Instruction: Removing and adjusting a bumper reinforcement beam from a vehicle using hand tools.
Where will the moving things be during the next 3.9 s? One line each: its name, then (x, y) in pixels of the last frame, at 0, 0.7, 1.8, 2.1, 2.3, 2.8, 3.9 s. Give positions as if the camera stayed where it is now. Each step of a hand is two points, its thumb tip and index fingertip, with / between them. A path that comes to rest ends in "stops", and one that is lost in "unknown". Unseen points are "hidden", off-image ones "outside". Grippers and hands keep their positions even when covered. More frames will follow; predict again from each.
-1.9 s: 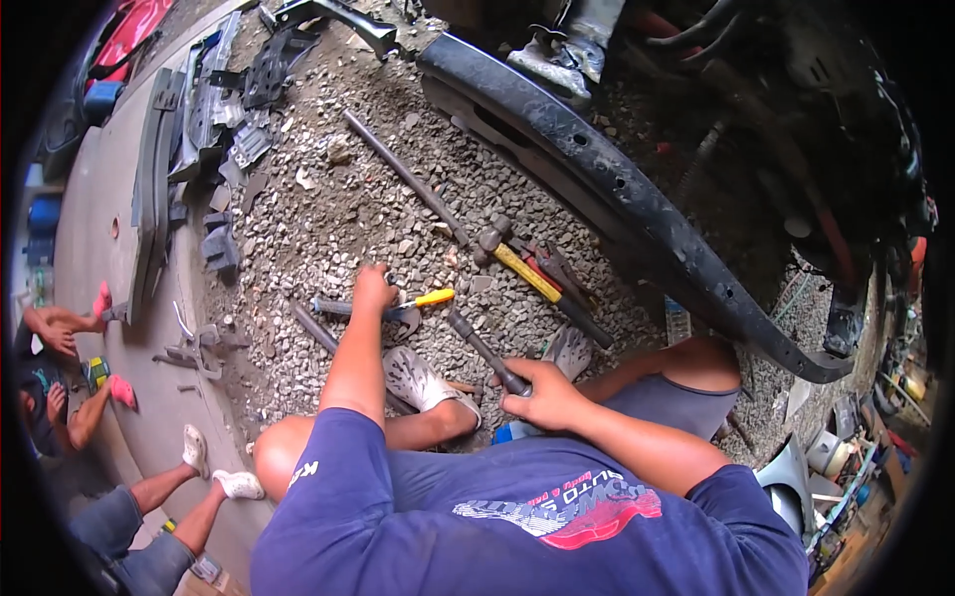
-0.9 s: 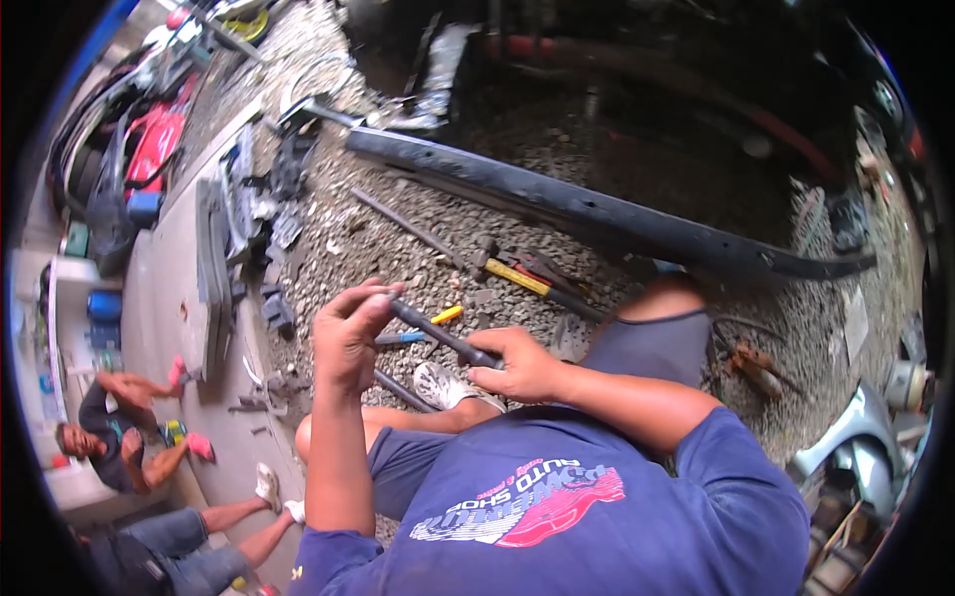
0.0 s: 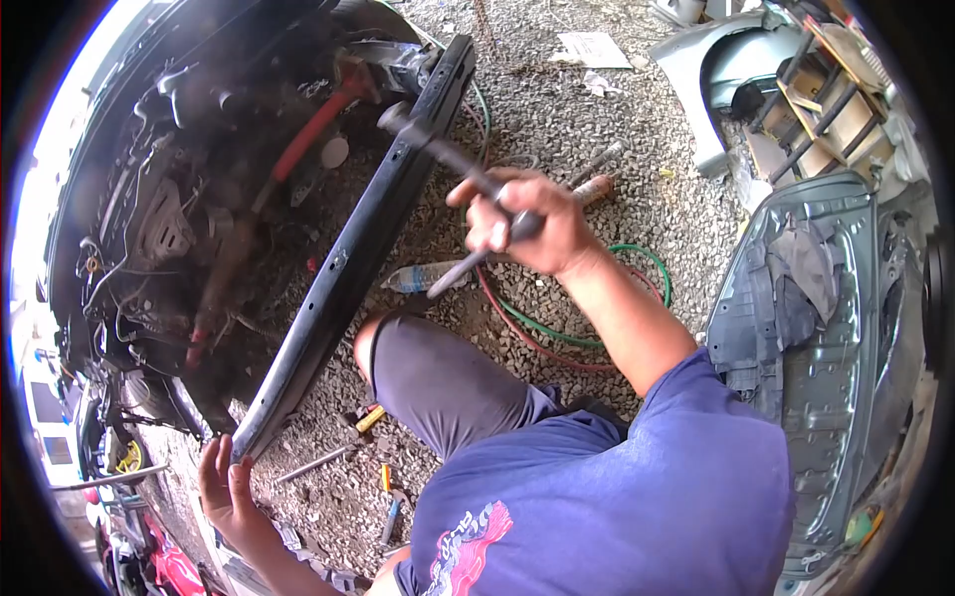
ratchet wrench with socket extension: (507, 209) (541, 158) (533, 97) (523, 98) (523, 98) (528, 106) (532, 102)
black bumper reinforcement beam: (340, 271) (330, 294) (419, 169) (415, 166) (410, 164) (331, 212) (278, 310)
left hand: (231, 466)/(210, 442) (330, 382)/(292, 337) (314, 360)/(299, 344) (316, 361)/(301, 343) (318, 362)/(303, 340) (321, 358)/(306, 338) (319, 359)/(312, 341)
right hand: (505, 204)/(456, 214) (537, 132)/(514, 139) (517, 83)/(504, 94) (504, 84)/(494, 96) (501, 91)/(501, 91) (511, 89)/(511, 90) (510, 86)/(519, 88)

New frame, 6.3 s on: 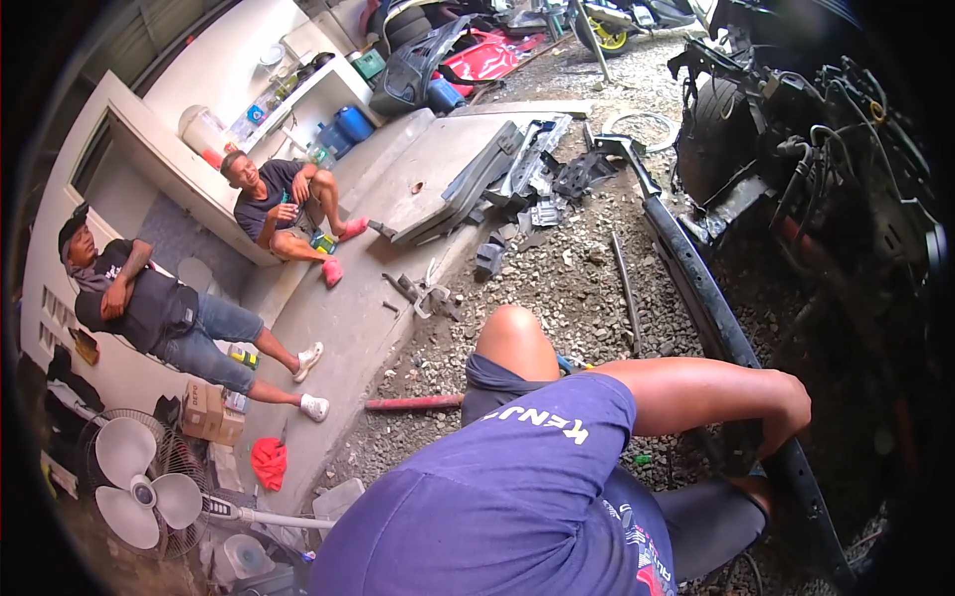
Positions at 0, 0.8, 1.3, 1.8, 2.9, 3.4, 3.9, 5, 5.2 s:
black bumper reinforcement beam: (742, 358) (750, 363) (747, 363) (747, 366) (781, 451) (781, 457) (786, 461) (783, 456) (787, 468)

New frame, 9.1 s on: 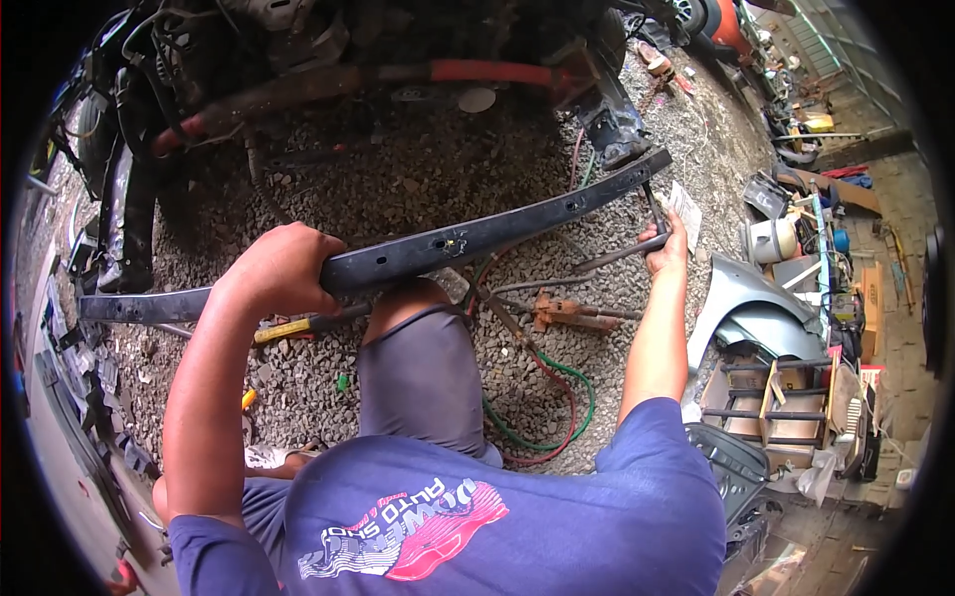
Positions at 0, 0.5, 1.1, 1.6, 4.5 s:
ratchet wrench with socket extension: (658, 238) (645, 241) (638, 233) (638, 233) (628, 230)
black bumper reinforcement beam: (369, 265) (371, 265) (382, 259) (388, 251) (242, 270)
right hand: (671, 207)/(657, 217) (655, 215)/(652, 220) (643, 215)/(636, 219) (638, 217)/(637, 224) (669, 195)/(667, 208)

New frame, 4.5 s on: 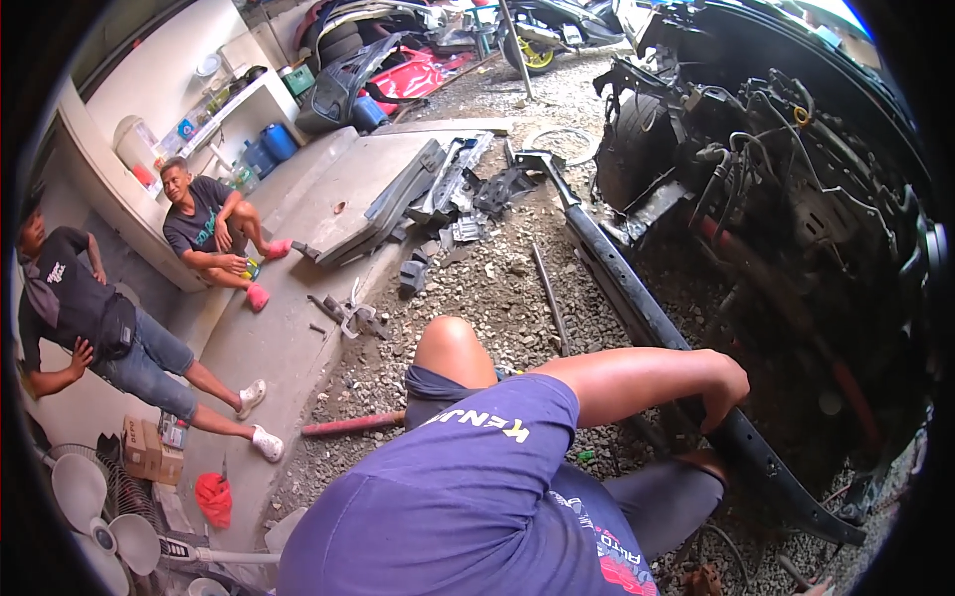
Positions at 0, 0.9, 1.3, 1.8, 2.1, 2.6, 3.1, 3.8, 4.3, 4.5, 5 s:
ratchet wrench with socket extension: (795, 574) (798, 584) (800, 564) (795, 571) (794, 585) (799, 586) (804, 585) (801, 587) (806, 587) (807, 590) (795, 584)
black bumper reinforcement beam: (679, 347) (672, 350) (650, 341) (701, 421) (693, 424) (678, 412) (679, 405) (669, 401) (666, 424) (657, 422) (665, 443)
right hand: (835, 570)/(824, 580) (830, 580)/(823, 579) (822, 571)/(814, 567) (808, 576)/(804, 580) (792, 567)/(786, 559) (789, 564)/(785, 557) (789, 568)/(781, 560) (784, 558)/(772, 556) (791, 560)/(788, 561) (792, 564)/(788, 565) (773, 551)/(767, 550)

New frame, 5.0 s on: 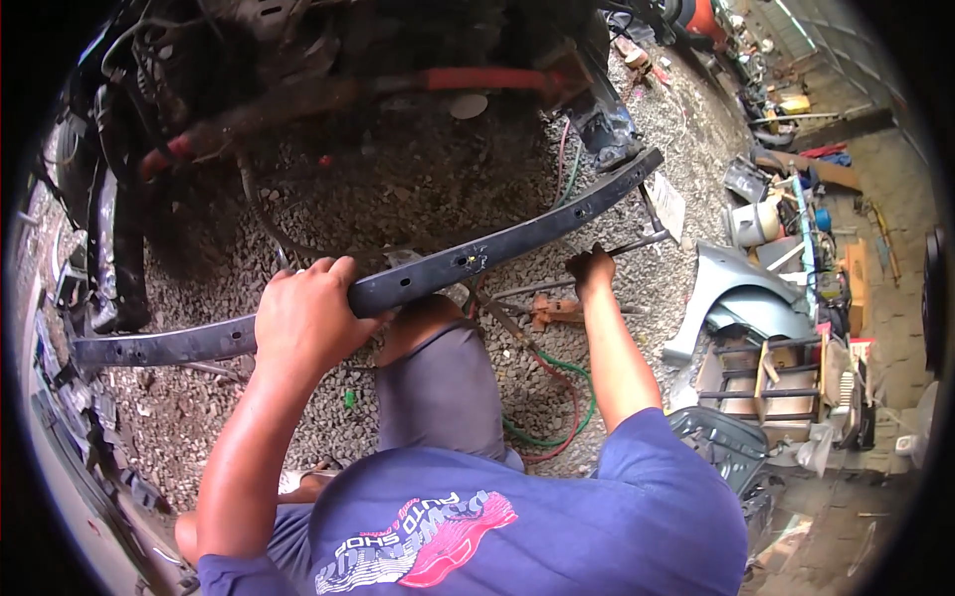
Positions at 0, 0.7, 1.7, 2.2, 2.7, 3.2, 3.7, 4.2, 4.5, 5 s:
ratchet wrench with socket extension: (652, 238) (677, 248) (663, 248) (652, 241) (663, 247) (674, 295) (289, 435) (182, 432) (165, 434) (158, 425)
black bumper reinforcement beam: (395, 285) (418, 278) (401, 283) (386, 285) (235, 291) stops
left hand: (376, 317)/(345, 291) (396, 314)/(372, 288) (390, 310)/(367, 278) (380, 328)/(372, 285) (294, 443)/(279, 426) (302, 437)/(289, 416) (312, 517)/(270, 417) (160, 431)/(169, 419) (138, 422)/(144, 414) (142, 401)/(144, 383)
right hand: (593, 242)/(586, 247) (615, 253)/(615, 259) (637, 242)/(624, 250) (682, 228)/(668, 229) (679, 231)/(671, 236) (692, 284)/(683, 289) (335, 459)/(277, 420) (229, 449)/(210, 419) (237, 460)/(236, 450) (194, 462)/(183, 440)

